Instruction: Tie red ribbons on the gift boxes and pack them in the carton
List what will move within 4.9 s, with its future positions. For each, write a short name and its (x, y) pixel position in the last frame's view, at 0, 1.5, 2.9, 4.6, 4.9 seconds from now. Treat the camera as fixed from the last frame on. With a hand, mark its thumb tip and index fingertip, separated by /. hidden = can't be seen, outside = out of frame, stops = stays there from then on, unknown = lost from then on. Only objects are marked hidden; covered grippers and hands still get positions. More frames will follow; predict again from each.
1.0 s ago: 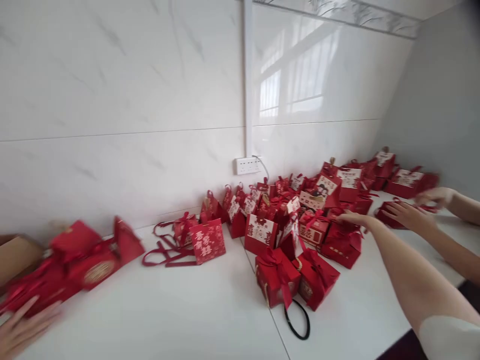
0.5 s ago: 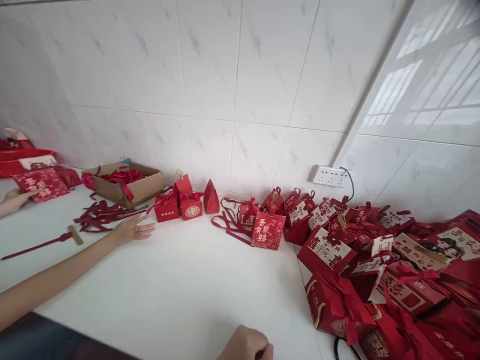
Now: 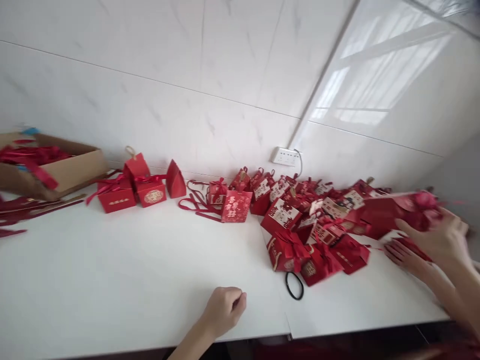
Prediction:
red gift box with ribbon bow: (401, 213) (254, 305) (256, 296) (253, 298) (249, 303)
left hand: (243, 294)/(230, 307) (238, 270)/(247, 263) (255, 276)/(248, 277) (260, 288)/(255, 270) (260, 292)/(255, 272)
right hand: (390, 212)/(421, 200) (255, 331)/(280, 288) (277, 288)/(282, 306) unknown

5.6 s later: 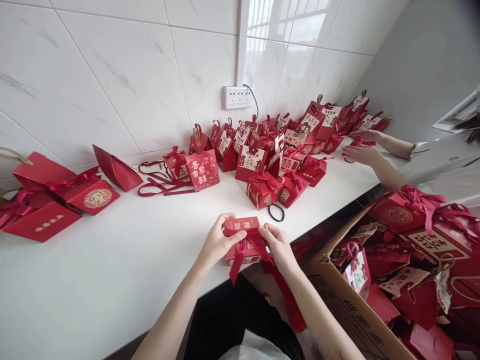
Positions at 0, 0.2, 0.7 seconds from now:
left hand: (244, 230)/(235, 218) (223, 227)/(219, 234) (228, 225)/(222, 234)

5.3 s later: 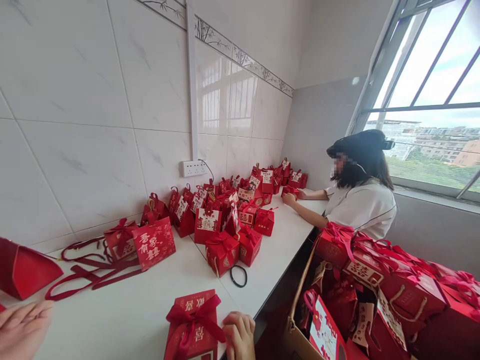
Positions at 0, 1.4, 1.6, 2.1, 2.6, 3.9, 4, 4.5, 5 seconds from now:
red gift box with ribbon bow: (193, 326) (193, 326) (196, 332) (198, 333) (198, 332) (197, 335) stops
right hand: (231, 337)/(223, 336) (285, 282)/(302, 331) (237, 276)/(245, 290) (212, 296)/(225, 313) (221, 310)/(232, 329) (208, 353)/outside (209, 353)/outside (209, 352)/outside (210, 354)/outside

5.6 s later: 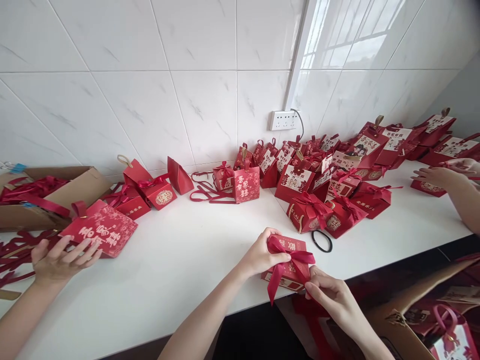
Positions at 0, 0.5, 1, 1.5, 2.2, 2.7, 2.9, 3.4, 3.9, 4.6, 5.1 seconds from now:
red gift box with ribbon bow: (287, 262) (288, 262) (288, 262) (286, 262) (287, 259) (284, 259) (284, 259) (280, 258) (280, 258) (280, 261) (407, 302)
left hand: (291, 257)/(282, 238) (291, 258)/(282, 238) (291, 258)/(282, 238) (290, 256)/(282, 238) (289, 253)/(282, 236) (277, 238)/(274, 224) (279, 240)/(276, 237) (270, 237)/(263, 244) (270, 237)/(263, 246) (250, 253)/(245, 268) (260, 266)/(250, 277)
right hand: (304, 281)/(312, 304) (305, 280)/(312, 304) (305, 281)/(312, 304) (305, 281)/(313, 304) (307, 281)/(309, 304) (323, 248)/(317, 267) (307, 240)/(316, 259) (306, 254)/(307, 274) (308, 258)/(309, 274) (293, 286)/(304, 236) (411, 340)/outside

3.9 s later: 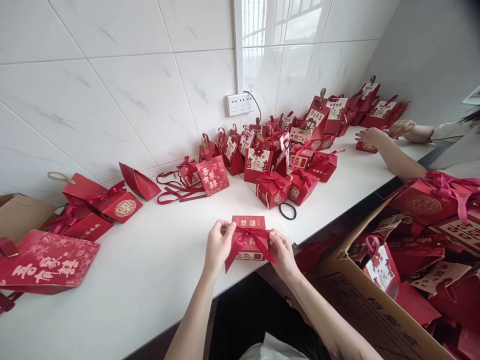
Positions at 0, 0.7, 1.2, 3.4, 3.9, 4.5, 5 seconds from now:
red gift box with ribbon bow: (249, 238) (249, 241) (339, 244) outside outside hidden hidden
red floral gift box with loop handle: (51, 261) (51, 261) (51, 261) (51, 261) (51, 261) (51, 261) (62, 267)
left hand: (235, 221)/(232, 232) (221, 242)/(218, 257) (233, 250)/(225, 263) unknown
right hand: (270, 231)/(274, 245) (261, 259)/(266, 213) (344, 272)/(385, 242) outside unknown

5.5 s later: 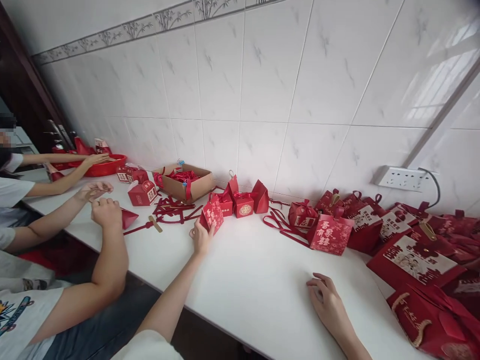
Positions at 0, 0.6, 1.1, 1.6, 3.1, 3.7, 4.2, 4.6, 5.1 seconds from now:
red floral gift box with loop handle: (211, 215) (307, 293) (360, 330) (354, 330) (357, 334) (380, 350) (410, 355) (395, 346) (393, 354)
left hand: (213, 224)/(201, 218) (289, 299)/(285, 273) (351, 305)/(347, 293) (348, 305)/(339, 308) (353, 299)/(340, 311) (371, 317)/(368, 322) (398, 325)/(402, 330) (393, 324)/(393, 323) (400, 332)/(392, 323)
right hand: (310, 286)/(307, 287) (333, 274)/(327, 264) (370, 303)/(360, 295) (367, 304)/(359, 286) (364, 315)/(357, 312) (391, 334)/(374, 314) (423, 341)/(408, 329) (423, 339)/(408, 326) (420, 337)/(405, 324)

